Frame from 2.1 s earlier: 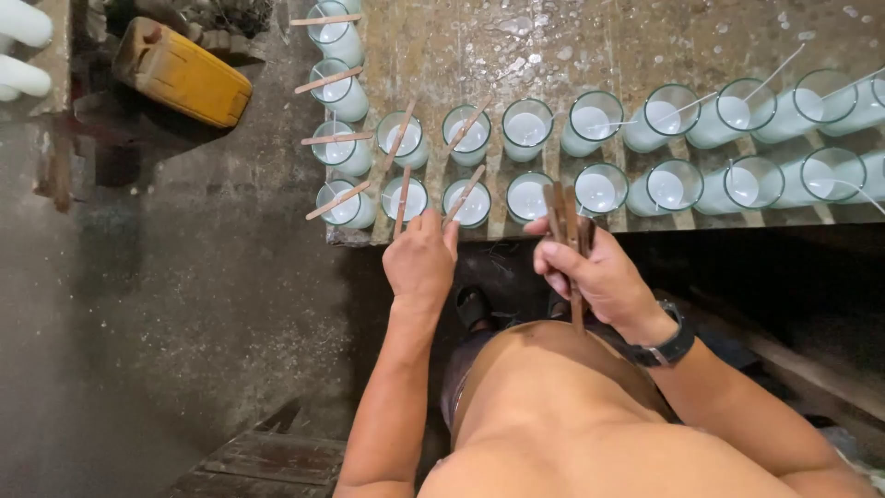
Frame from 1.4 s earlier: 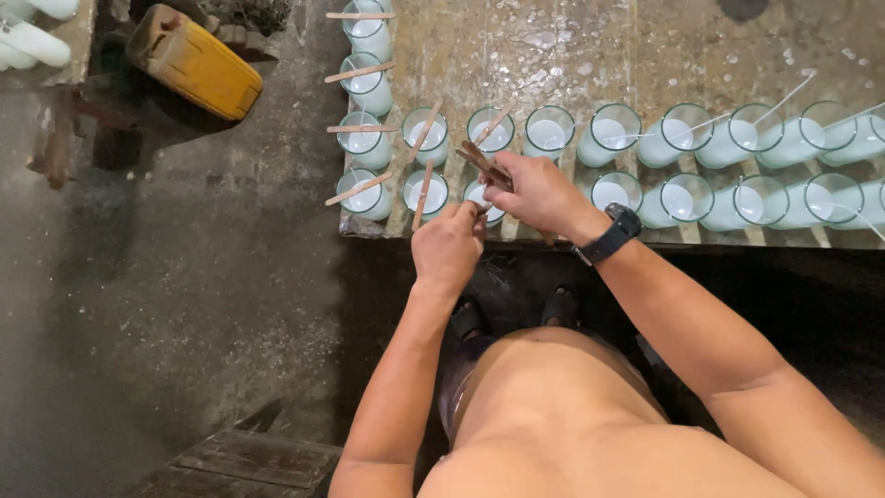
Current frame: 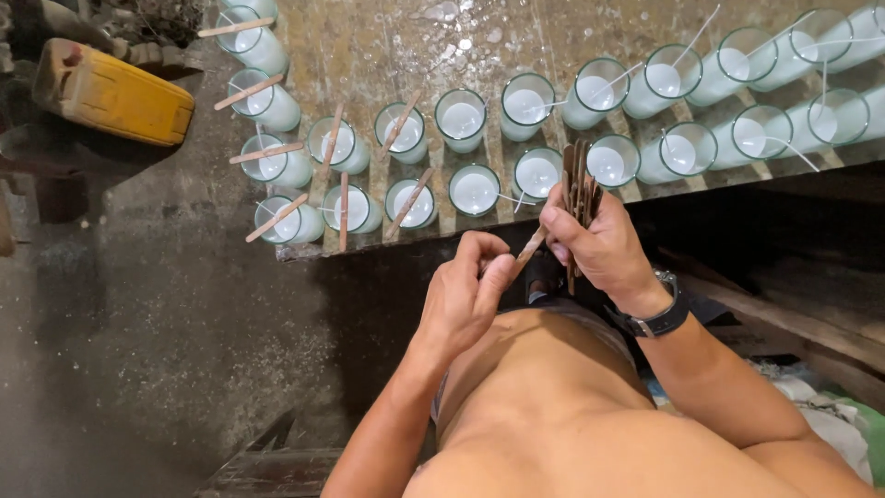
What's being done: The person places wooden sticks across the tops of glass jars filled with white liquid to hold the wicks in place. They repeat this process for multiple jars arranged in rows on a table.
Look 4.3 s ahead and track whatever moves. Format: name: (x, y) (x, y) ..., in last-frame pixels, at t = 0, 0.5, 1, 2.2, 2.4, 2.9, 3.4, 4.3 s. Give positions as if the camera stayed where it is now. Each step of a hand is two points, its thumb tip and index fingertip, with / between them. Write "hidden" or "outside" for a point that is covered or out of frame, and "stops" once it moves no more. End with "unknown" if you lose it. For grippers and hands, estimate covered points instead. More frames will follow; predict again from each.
bundle of wooden sticks: (578, 201) (585, 225) (578, 224) (572, 271) (576, 281) (585, 278) (613, 253) (676, 195)
flat wooden stick: (532, 246) (541, 258) (535, 253) (529, 254) (524, 242) (543, 254) (520, 237) (595, 220)
left hand: (507, 261)/(504, 255) (513, 273)/(511, 262) (519, 263)/(519, 265) (521, 264)/(515, 260) (527, 256)/(523, 256) (525, 266)/(533, 266) (516, 257)/(532, 274) (602, 312)/(590, 288)
right hand: (543, 204)/(549, 222) (556, 232)/(546, 234) (547, 226)/(545, 248) (544, 259)/(540, 256) (548, 261)/(544, 255) (562, 264)/(560, 250) (544, 250)/(538, 262) (639, 198)/(658, 206)

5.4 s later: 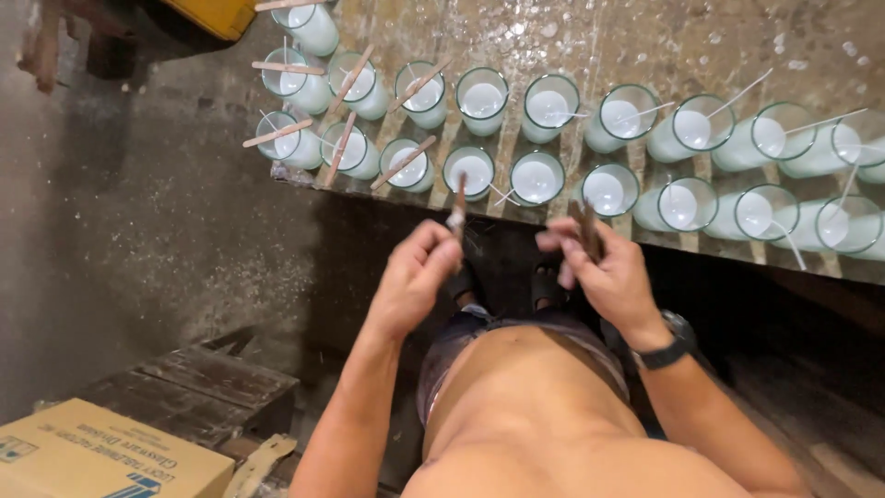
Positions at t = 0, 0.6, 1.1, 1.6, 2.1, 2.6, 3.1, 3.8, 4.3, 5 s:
bundle of wooden sticks: (586, 235) (524, 230) (536, 223) (548, 221) (555, 221) (556, 231) (566, 234) (572, 234) (576, 237) (586, 244)
flat wooden stick: (459, 208) (478, 117) (516, 79) (520, 72) (516, 78) (493, 81) (491, 82) (486, 91) (490, 95) (486, 100)
flat wooden stick: hidden (496, 211) (510, 214) (522, 211) (527, 209) (527, 221) (535, 222) (541, 222) (545, 225) (554, 231)
left hand: (458, 245)/(462, 256) (461, 150)/(447, 163) (500, 103)/(487, 115) (504, 95)/(490, 111) (501, 98)/(487, 112) (478, 104)/(462, 112) (481, 101)/(465, 104) (484, 100)/(468, 97) (492, 108)/(469, 88) (472, 70)/(466, 69)
right hand: (567, 244)/(554, 226) (506, 226)/(494, 205) (522, 234)/(515, 209) (537, 234)/(531, 206) (547, 230)/(540, 206) (547, 240)/(539, 224) (554, 237)/(544, 226) (556, 237)/(543, 222) (565, 242)/(551, 225) (573, 248)/(560, 231)

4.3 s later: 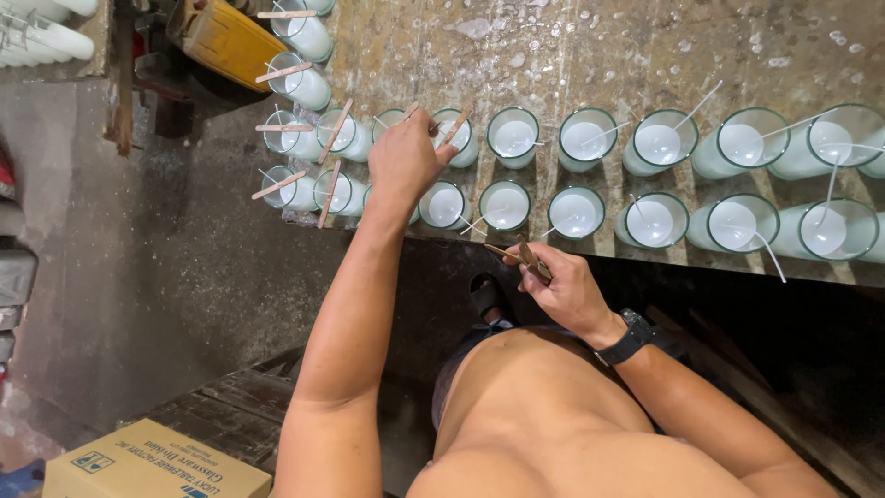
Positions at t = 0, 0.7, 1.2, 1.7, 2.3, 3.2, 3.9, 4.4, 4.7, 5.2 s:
bundle of wooden sticks: (534, 263) (544, 269) (544, 272) (544, 264) (541, 269) (541, 272) (549, 268) (525, 256) (527, 244) (516, 253)
flat wooden stick: (503, 253) (513, 258) (514, 261) (514, 252) (511, 259) (510, 263) (524, 259) (486, 264) (469, 269) (476, 299)
left hand: (453, 146)/(431, 130) (432, 114)/(426, 114) (440, 107)/(441, 101) (440, 122)/(439, 112) (422, 20)/(409, 37) (445, 131)/(423, 130) (438, 130)/(419, 125) (467, 258)/(471, 279) (443, 279)/(461, 295) (460, 304)/(457, 306)
right hand: (524, 268)/(508, 253) (533, 273)/(518, 258) (530, 276)/(515, 263) (529, 268)/(513, 256) (535, 281)/(516, 254) (528, 278)/(513, 268) (532, 273)/(521, 261) (503, 267)/(495, 258) (496, 254)/(488, 243) (493, 258)/(490, 268)

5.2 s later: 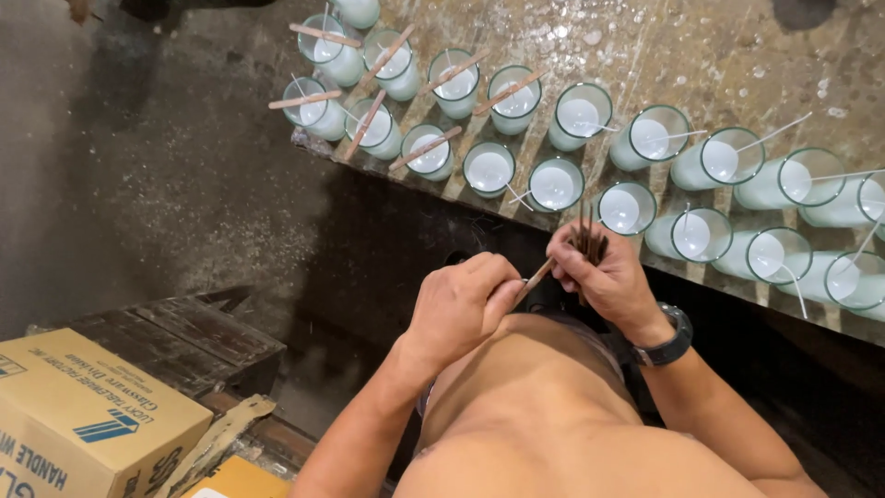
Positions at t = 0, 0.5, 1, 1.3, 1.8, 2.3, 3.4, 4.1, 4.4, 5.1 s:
bundle of wooden sticks: (586, 242) (559, 253) (526, 263) (515, 254) (489, 295) (478, 301) (508, 250) (536, 270) (564, 257) (570, 256)
flat wooden stick: (534, 281) (520, 275) (481, 248) (453, 239) (432, 263) (423, 284) (458, 291) (492, 291) (502, 280) (513, 280)
left hand: (520, 283)/(511, 284) (509, 293)/(503, 291) (476, 259)/(477, 258) (461, 255)/(458, 252) (448, 271)/(450, 272) (437, 283)/(452, 286) (438, 294)/(433, 299) (493, 303)/(495, 303) (453, 265)/(454, 269) (491, 194)/(492, 184)
right hand: (560, 243)/(551, 252) (528, 253)/(533, 268) (495, 255)/(500, 254) (477, 250)/(478, 243) (454, 287)/(458, 286) (441, 291)/(452, 294) (482, 270)/(485, 267) (510, 286)/(504, 277) (539, 270)/(533, 264) (548, 276)/(541, 266)

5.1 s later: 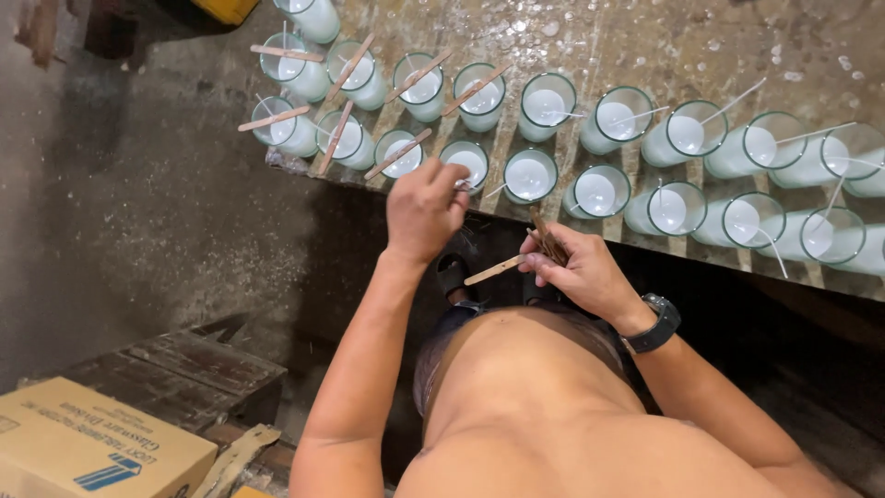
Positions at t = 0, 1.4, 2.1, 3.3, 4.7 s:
bundle of wooden sticks: (548, 239) (522, 209) (505, 200) (516, 214) (489, 198)
flat wooden stick: (495, 270) (466, 175) (464, 172) (452, 165) (452, 164)
left hand: (465, 188)/(464, 178) (438, 203)/(449, 206) (439, 202)/(450, 206) (429, 198)/(441, 203) (424, 198)/(436, 204)
right hand: (528, 261)/(520, 252) (493, 198)/(480, 169) (480, 198)/(460, 169) (485, 201)/(468, 164) (463, 197)/(440, 163)

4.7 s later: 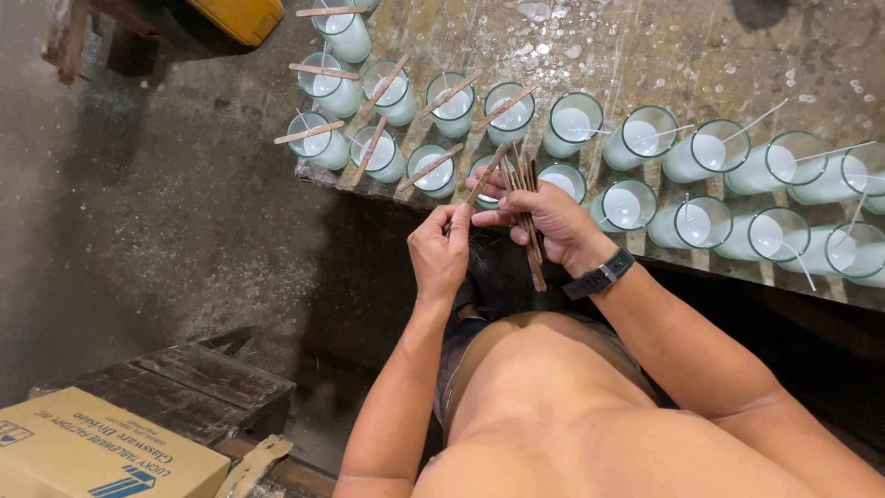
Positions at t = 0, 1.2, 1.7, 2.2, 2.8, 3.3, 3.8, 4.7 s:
bundle of wooden sticks: (524, 208) (491, 170) (500, 157) (499, 135) (601, 176) (599, 200) (630, 216) (617, 223)
flat wooden stick: (485, 176) (476, 192) (483, 186) (488, 185) stops
flat wooden stick: hidden hidden hidden hidden hidden (574, 253) (570, 235) (571, 288)
left hand: (461, 207)/(471, 214) (465, 201)/(477, 210) (467, 202)/(474, 220) (473, 201)/(468, 223) (457, 202)/(450, 207) (587, 286)/(557, 267) (550, 272)/(551, 282) (554, 274)/(541, 285)
right hand: (500, 207)/(476, 174) (500, 181)/(502, 168) (502, 175)/(505, 166) (494, 154)/(498, 146) (577, 122)/(560, 131) (600, 166)/(578, 155) (614, 194)/(592, 181) (591, 224)/(576, 248)

